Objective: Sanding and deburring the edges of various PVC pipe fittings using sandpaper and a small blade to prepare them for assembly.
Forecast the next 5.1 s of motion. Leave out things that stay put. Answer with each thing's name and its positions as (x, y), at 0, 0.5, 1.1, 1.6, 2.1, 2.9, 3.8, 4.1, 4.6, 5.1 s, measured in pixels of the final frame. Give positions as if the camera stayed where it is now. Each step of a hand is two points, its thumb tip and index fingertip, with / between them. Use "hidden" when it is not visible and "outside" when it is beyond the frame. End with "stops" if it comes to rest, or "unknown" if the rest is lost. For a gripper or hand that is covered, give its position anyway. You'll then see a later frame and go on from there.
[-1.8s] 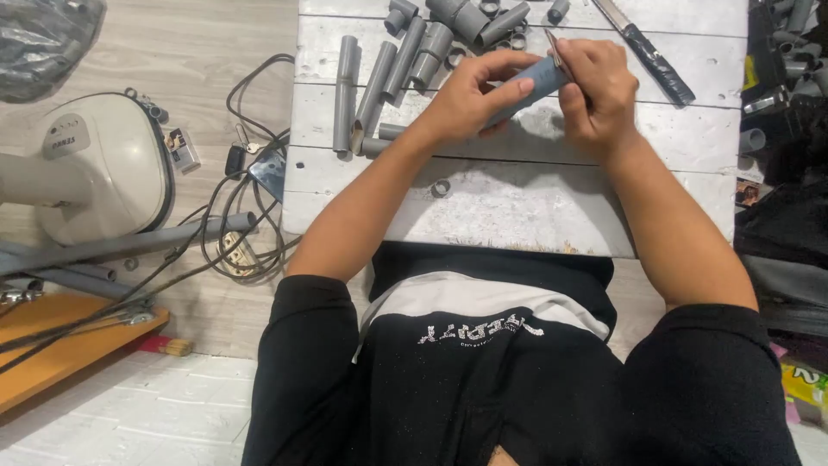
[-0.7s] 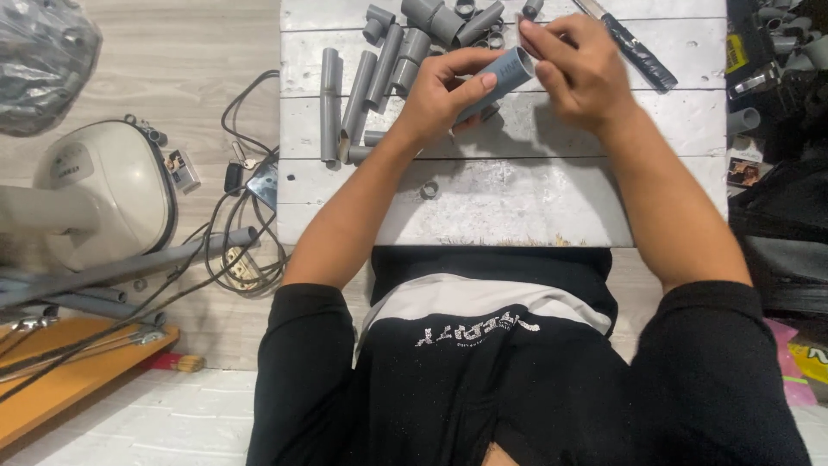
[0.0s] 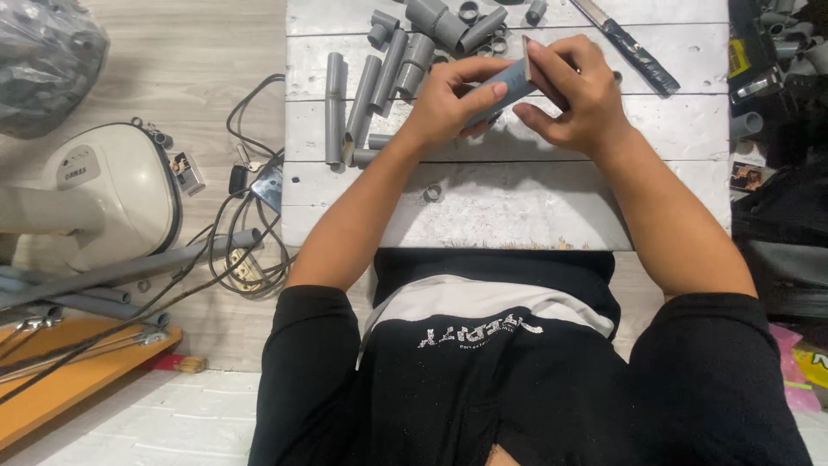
blue-gray PVC pipe section: (499, 89) (496, 75) (486, 48) (487, 64) (496, 65) (522, 117) (528, 229) stops
folded maroon sandpaper: (541, 73) (551, 63) (564, 63) (546, 64) (563, 60) (550, 64) stops
gray PVC elbow fitting: hidden hidden (492, 86) (492, 86) (492, 86) (492, 86) (511, 62) (501, 36) (484, 39) (496, 55)
small gray PVC ring: (617, 78) (617, 78) (617, 78) (617, 78) (617, 78) hidden (542, 51) hidden hidden hidden
left hand: (507, 86)/(524, 69) (513, 100)/(507, 42) (482, 59)/(474, 14) (482, 69)/(482, 33) (468, 52)/(500, 54) (506, 144)/(526, 99) (506, 113)/(504, 41) (508, 77)/(479, 11) (495, 72)/(471, 21) (504, 96)/(491, 28)
right hand: (515, 104)/(530, 46) (554, 94)/(568, 29) (547, 100)/(572, 33) (521, 101)/(542, 38) (541, 81)/(560, 29) (592, 51)/(594, 37) (541, 56)/(552, 48) (575, 23)/outside (527, 33)/(539, 32) (541, 62)/(545, 27)

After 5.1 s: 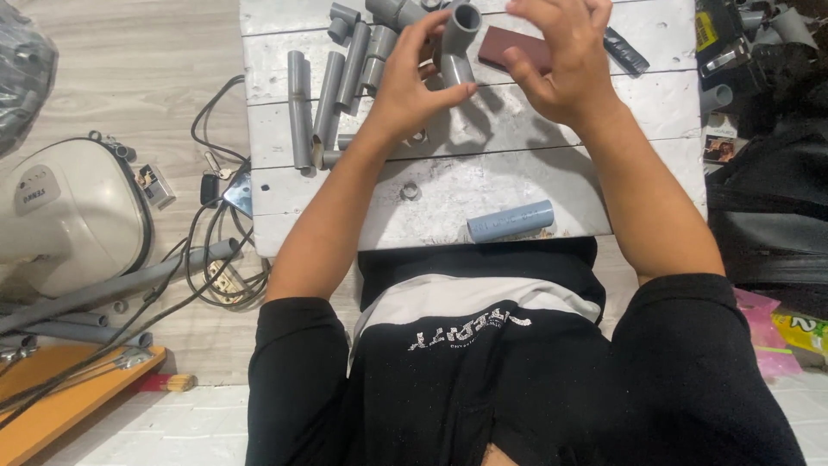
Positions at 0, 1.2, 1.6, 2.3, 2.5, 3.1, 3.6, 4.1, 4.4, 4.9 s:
folded maroon sandpaper: (512, 50) (512, 50) (512, 50) (512, 50) (512, 50) (512, 50) (494, 32) (518, 24) (492, 42) (490, 42)
gray PVC elbow fitting: (457, 45) (474, 79) (468, 73) (458, 78) (454, 73) (444, 53) (445, 53) hidden hidden hidden
cluster of thin PVC rings: (465, 31) (465, 31) (465, 31) (465, 31) (465, 31) (465, 31) (465, 31) (488, 25) (468, 46) (457, 43)
tapered gray PVC piece: (449, 13) (449, 13) (449, 13) (480, 29) (474, 26) (457, 7) stops
left hand: (475, 86)/(455, 15) (479, 127)/(487, 53) (476, 116)/(478, 45) (464, 118)/(464, 30) (463, 111)/(460, 26) (451, 85)/(444, 32) (453, 84)/(445, 33) (450, 39)/(445, 8) (459, 51)/(468, 31) (450, 46)/(461, 39)
right hand: (509, 48)/(511, 11) (493, 59)/(498, 38) (518, 26)/(507, 13) (495, 47)/(503, 46) (495, 48)/(501, 26) (505, 58)/(500, 26) (483, 51)/(481, 30) (503, 46)/(510, 12) (486, 67)/(486, 43) (495, 78)/(477, 45)

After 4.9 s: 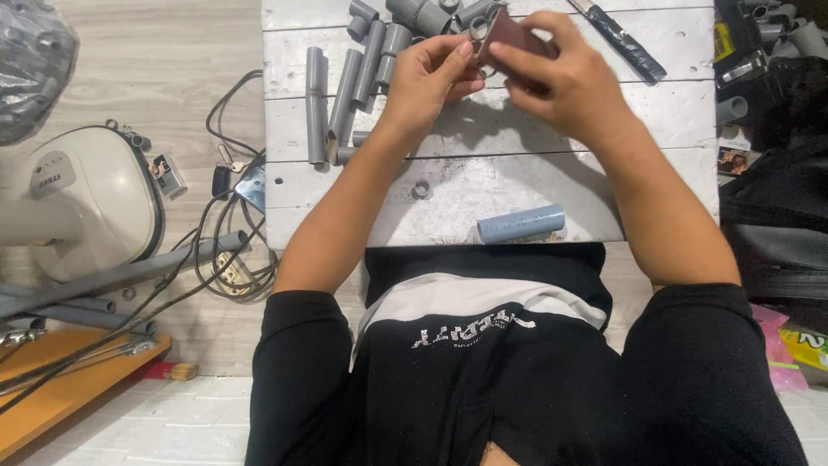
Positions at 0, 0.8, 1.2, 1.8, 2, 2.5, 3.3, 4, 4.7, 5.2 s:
folded maroon sandpaper: (514, 45) (506, 43) (503, 45) (502, 40) (500, 59) (500, 49) (509, 40) (508, 36) (507, 37) (499, 47)
left hand: (470, 48)/(480, 42) (459, 41)/(468, 43) (463, 44)/(469, 48) (458, 41)/(465, 43) (461, 45)/(467, 48) (460, 42)/(467, 41) stops
right hand: (513, 82)/(496, 48) (502, 87)/(486, 45) (500, 89)/(483, 44) (500, 83)/(479, 37) (495, 96)/(475, 51) (496, 87)/(479, 39) (505, 78)/(488, 32) (504, 75)/(486, 27) (503, 72)/(485, 31) (493, 85)/(475, 46)

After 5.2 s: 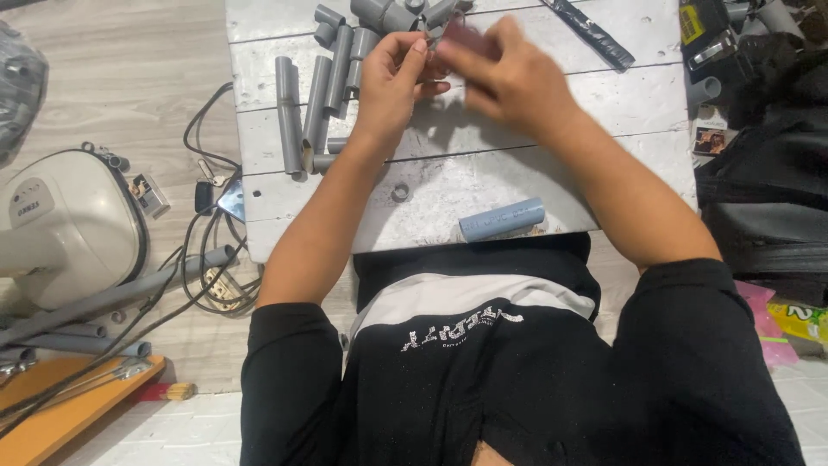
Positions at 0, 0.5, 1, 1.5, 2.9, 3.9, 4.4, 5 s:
folded maroon sandpaper: (466, 45) (471, 47) (461, 57) (470, 43) (457, 60) (461, 53) (461, 50) (471, 32)
right hand: (464, 83)/(443, 46) (468, 84)/(445, 50) (461, 95)/(439, 51) (469, 81)/(441, 45) (456, 96)/(430, 66) (461, 93)/(435, 56) (463, 86)/(433, 52) (471, 71)/(443, 31)

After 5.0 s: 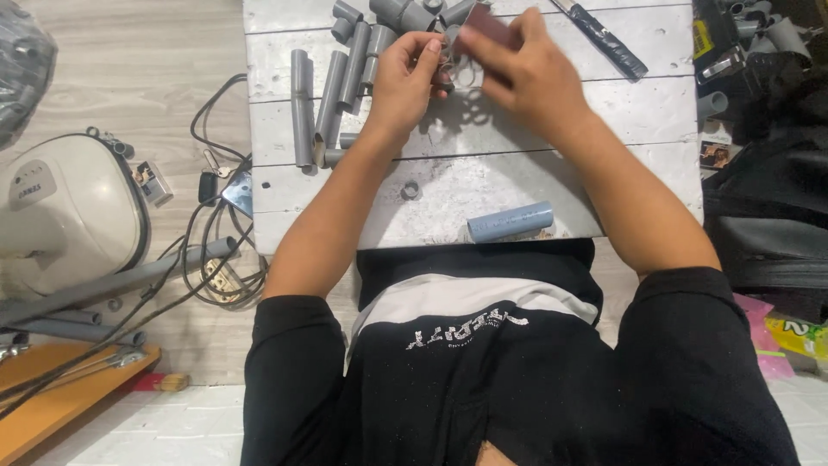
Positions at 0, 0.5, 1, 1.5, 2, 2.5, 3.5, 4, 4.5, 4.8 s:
folded maroon sandpaper: (489, 34) (489, 42) (481, 49) (472, 63) (479, 58) (480, 47) (471, 54) (467, 55) (476, 48) (472, 49)
cluster of thin PVC rings: (455, 61) (451, 62) (453, 69) (452, 61) (454, 69) (453, 55) (462, 25) (462, 27) hidden hidden
left hand: (437, 42)/(448, 43) (436, 41)/(445, 44) (437, 43)/(448, 48) (438, 44)/(448, 46) (444, 43)/(454, 44) (442, 42)/(451, 33) (428, 29)/(445, 20) (420, 25)/(450, 22) (430, 28)/(454, 21) (429, 32)/(453, 24)
right hand: (487, 73)/(462, 31) (488, 83)/(460, 43) (485, 89)/(455, 53) (477, 94)/(445, 64) (478, 92)/(452, 62) (479, 87)/(451, 53) (473, 83)/(464, 46) (467, 88)/(458, 47) (475, 83)/(470, 36) (472, 82)/(468, 35)

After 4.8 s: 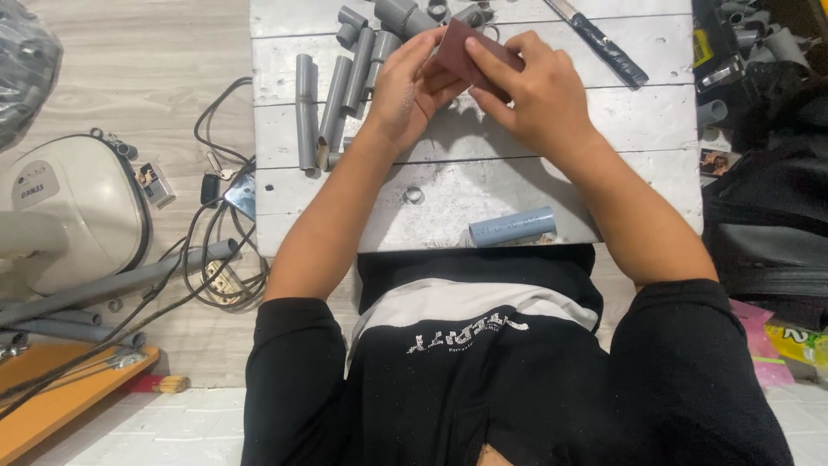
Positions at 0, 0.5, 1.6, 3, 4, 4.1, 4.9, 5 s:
cluster of thin PVC rings: hidden hidden (459, 50) (450, 71) (463, 73) stops
left hand: (433, 39)/(457, 32) (435, 40)/(453, 26) (425, 32)/(449, 38) (419, 26)/(472, 56) (448, 41)/(462, 16) stops
right hand: (474, 89)/(471, 43) (474, 88)/(475, 38) (482, 84)/(482, 30) (482, 95)/(478, 44) stops

